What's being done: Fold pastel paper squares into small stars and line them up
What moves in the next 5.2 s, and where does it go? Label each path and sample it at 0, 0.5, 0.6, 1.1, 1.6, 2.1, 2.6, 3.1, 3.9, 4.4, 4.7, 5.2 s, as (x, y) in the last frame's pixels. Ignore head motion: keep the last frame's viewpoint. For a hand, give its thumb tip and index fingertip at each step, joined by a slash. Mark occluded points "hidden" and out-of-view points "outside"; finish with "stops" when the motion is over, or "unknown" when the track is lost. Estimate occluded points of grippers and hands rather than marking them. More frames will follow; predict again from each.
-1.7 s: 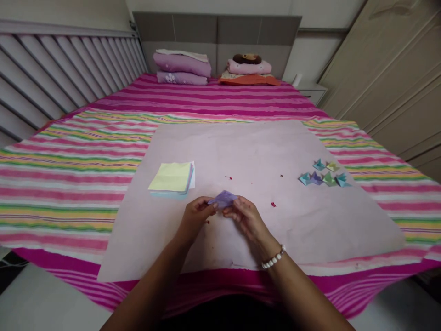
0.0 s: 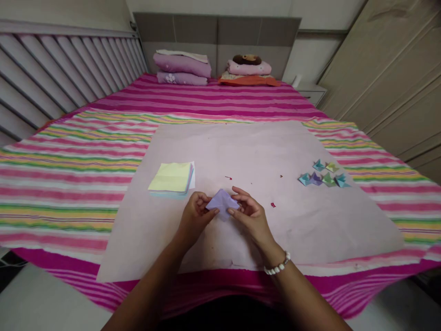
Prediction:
purple origami paper: (223, 202) (222, 202) (224, 204) (224, 205) (225, 206) (226, 206) (225, 205) (227, 203) (226, 205) (224, 208) (224, 209) (222, 212)
left hand: (221, 209)/(207, 203) (220, 210)/(213, 201) (220, 210)/(216, 203) (219, 211)/(218, 211) (216, 210)/(222, 208) (219, 213)/(225, 209) (225, 209)/(222, 211) (221, 211)/(220, 213) (222, 211)/(227, 203) (221, 212)/(223, 204) (220, 211)/(222, 207) (220, 212)/(216, 214)
right hand: (230, 210)/(232, 198) (231, 210)/(233, 210) (232, 210)/(234, 213) (232, 213)/(232, 206) (237, 209)/(231, 203) (223, 210)/(233, 186) (222, 210)/(227, 188) (226, 206)/(235, 188) (228, 210)/(228, 201) (227, 211)/(225, 204) (227, 210)/(223, 208) (224, 211)/(227, 215)

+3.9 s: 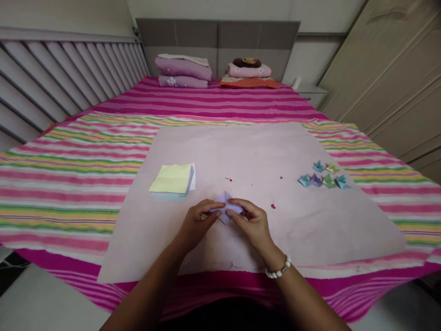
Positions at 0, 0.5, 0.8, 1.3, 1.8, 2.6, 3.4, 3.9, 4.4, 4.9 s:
purple origami paper: (226, 207) (224, 209) (223, 210) (222, 213) (220, 211) (224, 216) (226, 217) (223, 209) (224, 212) (227, 215)
left hand: (222, 213)/(227, 205) (221, 214)/(222, 205) (220, 213)/(222, 209) (220, 213)/(215, 216) (219, 212)/(219, 208) (218, 212)/(222, 211) (222, 215)/(217, 214) (227, 213)/(220, 208) stops
right hand: (228, 212)/(228, 202) (227, 213)/(225, 205) (227, 212)/(223, 209) (224, 213)/(227, 216) (230, 210)/(232, 211) (229, 203)/(227, 214) (227, 220)/(227, 219) (227, 215)/(226, 219) (230, 214)/(222, 209) (232, 212)/(224, 208)

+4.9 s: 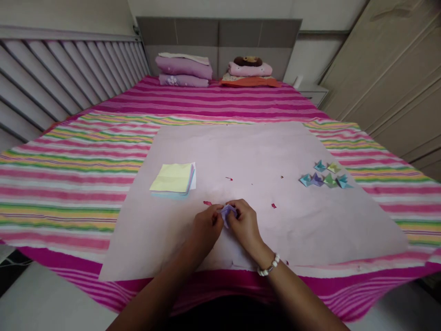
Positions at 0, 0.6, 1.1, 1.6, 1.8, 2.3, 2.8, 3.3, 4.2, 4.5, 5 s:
purple origami paper: (227, 214) (223, 211) (223, 208) (223, 209) (222, 208) (223, 211) (225, 205) stops
left hand: (219, 216)/(224, 208) (219, 213)/(223, 208) (222, 211)/(222, 207) (224, 207)/(225, 213) (224, 203)/(224, 212) (224, 202)/(225, 209) (225, 209)/(211, 201) (225, 212)/(219, 208) (223, 213)/(226, 211) (226, 215)/(224, 213) (225, 211)/(217, 197)
right hand: (232, 211)/(225, 207) (230, 211)/(225, 204) (226, 211)/(226, 213) (222, 212)/(227, 225) (220, 214)/(220, 222) (220, 215)/(223, 224) (225, 212)/(224, 218) (231, 214)/(232, 205) (233, 212)/(233, 211) (233, 213)/(231, 211) (226, 212)/(231, 216)

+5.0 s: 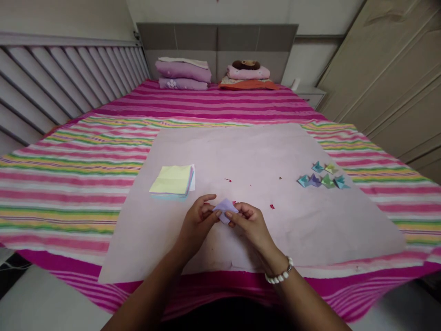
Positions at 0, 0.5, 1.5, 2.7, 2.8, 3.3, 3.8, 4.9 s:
purple origami paper: (225, 209) (228, 209) (225, 213) (225, 211) (222, 211) (221, 209) (224, 213) (225, 219)
left hand: (224, 211)/(216, 199) (223, 215)/(226, 208) (222, 214)/(226, 214) (223, 214)/(224, 207) (225, 215)/(227, 212) (224, 211)/(225, 213) (221, 216)/(218, 215) (223, 218)/(222, 216)
right hand: (225, 213)/(230, 216) (227, 213)/(232, 209) (228, 212)/(226, 216) (232, 208)/(233, 211) (232, 208)/(233, 211) (225, 212)/(226, 212) (231, 218)/(225, 214) (229, 225)/(225, 224)

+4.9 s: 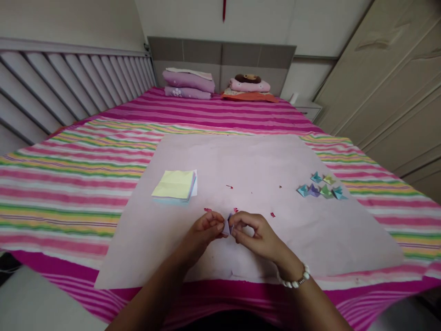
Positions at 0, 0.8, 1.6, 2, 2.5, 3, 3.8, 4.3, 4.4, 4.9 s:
left hand: (225, 224)/(223, 222) (229, 224)/(226, 223) (228, 215)/(227, 222) (226, 215)/(224, 219) (223, 219)/(218, 216) (226, 223)/(222, 220) (221, 219)/(225, 220) (229, 225)/(215, 217) (229, 224)/(218, 213) (225, 219)/(222, 218)
right hand: (231, 231)/(227, 230) (230, 224)/(234, 226) (220, 226)/(223, 233) (219, 226)/(224, 236) (227, 224)/(230, 212) (225, 225)/(230, 220) (231, 221)/(230, 220) (225, 220)/(227, 219) (225, 219)/(227, 223) (224, 218)/(227, 224)

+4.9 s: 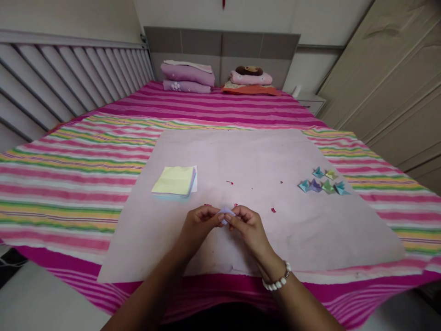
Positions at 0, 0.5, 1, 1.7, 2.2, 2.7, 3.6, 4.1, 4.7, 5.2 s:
left hand: (226, 215)/(223, 214) (226, 220)/(230, 214) (225, 219)/(224, 215) (223, 218)/(226, 222) (224, 217)/(218, 225) (221, 214)/(216, 226) (221, 214)/(222, 213) (224, 210)/(225, 210) (219, 206)/(220, 207) (212, 212)/(219, 208)
right hand: (225, 214)/(228, 220) (227, 216)/(238, 210) (226, 217)/(231, 208) (227, 216)/(227, 221) (228, 217)/(232, 221) (229, 214)/(229, 214) (229, 212)/(229, 209) (227, 207)/(227, 211) (232, 205)/(230, 208) (231, 210)/(228, 213)

